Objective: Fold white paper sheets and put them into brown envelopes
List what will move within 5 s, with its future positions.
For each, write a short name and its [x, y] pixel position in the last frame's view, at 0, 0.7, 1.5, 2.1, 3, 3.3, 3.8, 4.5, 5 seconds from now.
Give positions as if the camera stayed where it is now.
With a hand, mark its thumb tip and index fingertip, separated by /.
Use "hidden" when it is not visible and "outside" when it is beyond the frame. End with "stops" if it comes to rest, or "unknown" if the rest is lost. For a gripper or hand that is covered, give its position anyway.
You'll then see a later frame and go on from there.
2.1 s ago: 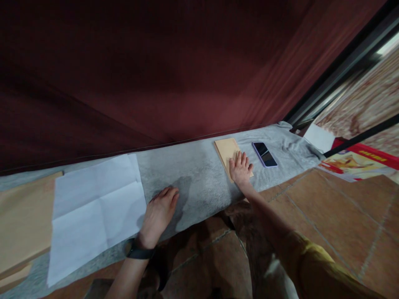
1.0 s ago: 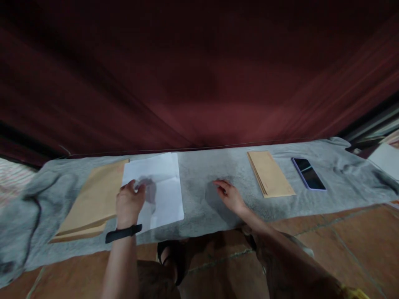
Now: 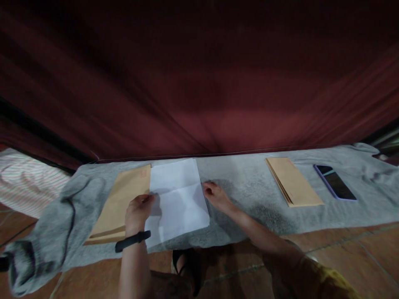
white paper sheet: [176, 193] [175, 193] [178, 191] [219, 184] [235, 187] [236, 186] [237, 188] [240, 185] [239, 185]
left hand: [153, 197]/[150, 200] [149, 199]/[151, 200] [160, 191]/[152, 195] [202, 184]/[197, 173] [214, 188]/[207, 177] [216, 186]/[208, 175] [217, 187]/[209, 176] [241, 199]/[241, 186] [240, 204]/[238, 188]
right hand: [206, 191]/[199, 188] [205, 195]/[197, 187] [203, 191]/[201, 187] [243, 176]/[240, 173] [253, 184]/[254, 186] [255, 182]/[256, 185] [256, 183]/[257, 187] [244, 189]/[238, 181] [239, 201]/[238, 186]

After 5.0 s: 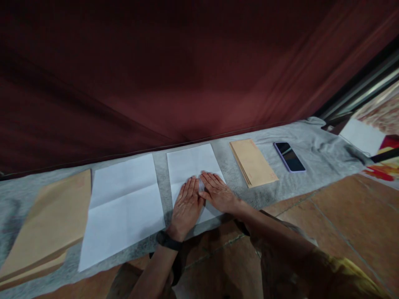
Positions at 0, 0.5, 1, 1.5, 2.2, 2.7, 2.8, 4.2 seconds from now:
left hand: [201, 197]/[199, 180] [199, 201]/[190, 184] [196, 202]/[188, 185] [202, 198]/[199, 182] [196, 195]/[195, 182] [181, 189]/[185, 181] [181, 189]/[185, 181] [177, 192]/[177, 186]
right hand: [201, 194]/[200, 177] [209, 190]/[209, 174] [212, 188]/[212, 173] [208, 196]/[205, 181] [226, 186]/[213, 178] [231, 188]/[215, 180] [229, 189]/[215, 180] [228, 196]/[213, 186]

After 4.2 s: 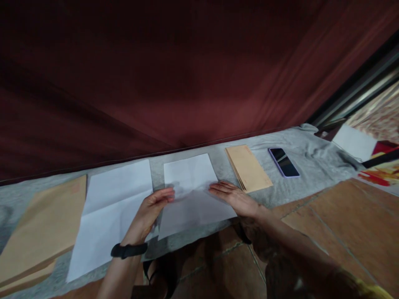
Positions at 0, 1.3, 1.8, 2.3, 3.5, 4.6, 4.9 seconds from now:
white paper sheet: [192, 191] [196, 193] [195, 190] [193, 179] [193, 187] stops
left hand: [172, 199]/[172, 192] [175, 208]/[180, 202] [175, 200]/[176, 202] [177, 194]/[175, 196] [171, 196]/[169, 194] stops
right hand: [223, 202]/[208, 192] [217, 202]/[210, 198] [216, 193]/[215, 195] [216, 185]/[218, 190] [219, 188]/[218, 180] [219, 188]/[219, 177] [219, 188]/[217, 176]

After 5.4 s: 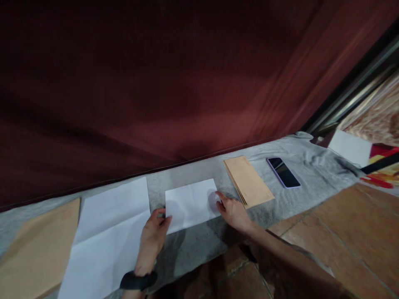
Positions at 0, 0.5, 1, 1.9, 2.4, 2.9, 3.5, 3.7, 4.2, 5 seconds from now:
left hand: [170, 217]/[167, 214] [169, 217]/[167, 214] [169, 217]/[168, 213] [169, 217]/[168, 213] [171, 219]/[167, 212] [196, 219]/[198, 201] [195, 220]/[192, 202] [197, 224]/[200, 204] [198, 227]/[201, 208] [204, 227]/[203, 209]
right hand: [219, 203]/[217, 194] [218, 203]/[217, 194] [217, 204]/[215, 193] [201, 215]/[204, 198] [202, 215]/[204, 198] [204, 214]/[203, 198] [204, 215]/[203, 199] [203, 216]/[200, 201] [202, 215]/[199, 200] [214, 210]/[213, 196]

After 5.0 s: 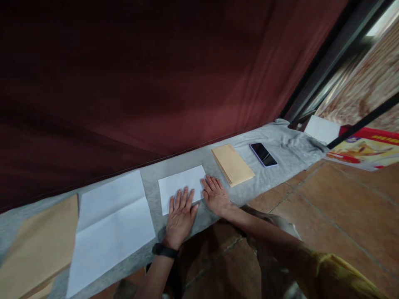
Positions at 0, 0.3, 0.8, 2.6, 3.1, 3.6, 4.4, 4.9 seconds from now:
left hand: [196, 206]/[194, 192] [196, 206]/[194, 191] [188, 209]/[192, 193] [169, 201]/[154, 194] [174, 201]/[172, 200] [175, 201]/[172, 197] [188, 204]/[186, 196] unknown
right hand: [204, 192]/[202, 180] [210, 190]/[208, 179] [187, 210]/[187, 193] [207, 193]/[204, 181] [211, 190]/[206, 180] [207, 186]/[202, 176] [199, 196]/[189, 189] [202, 193]/[193, 191]

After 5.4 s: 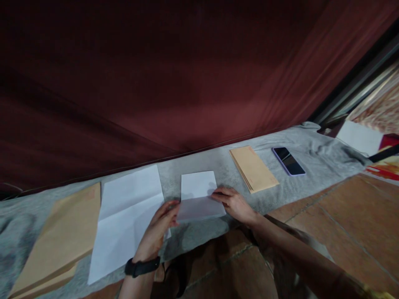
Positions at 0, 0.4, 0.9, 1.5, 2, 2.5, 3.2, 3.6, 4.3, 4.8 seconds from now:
left hand: [181, 207]/[178, 203] [184, 203]/[186, 200] [187, 212]/[191, 204] [192, 208]/[193, 207] [192, 207]/[188, 214] [189, 207]/[188, 213] [186, 204]/[188, 210] stops
right hand: [223, 201]/[209, 198] [223, 204]/[211, 204] [222, 200]/[218, 203] [222, 198]/[222, 203] [221, 195]/[221, 195] [220, 194]/[218, 185] [220, 192]/[217, 185] stops

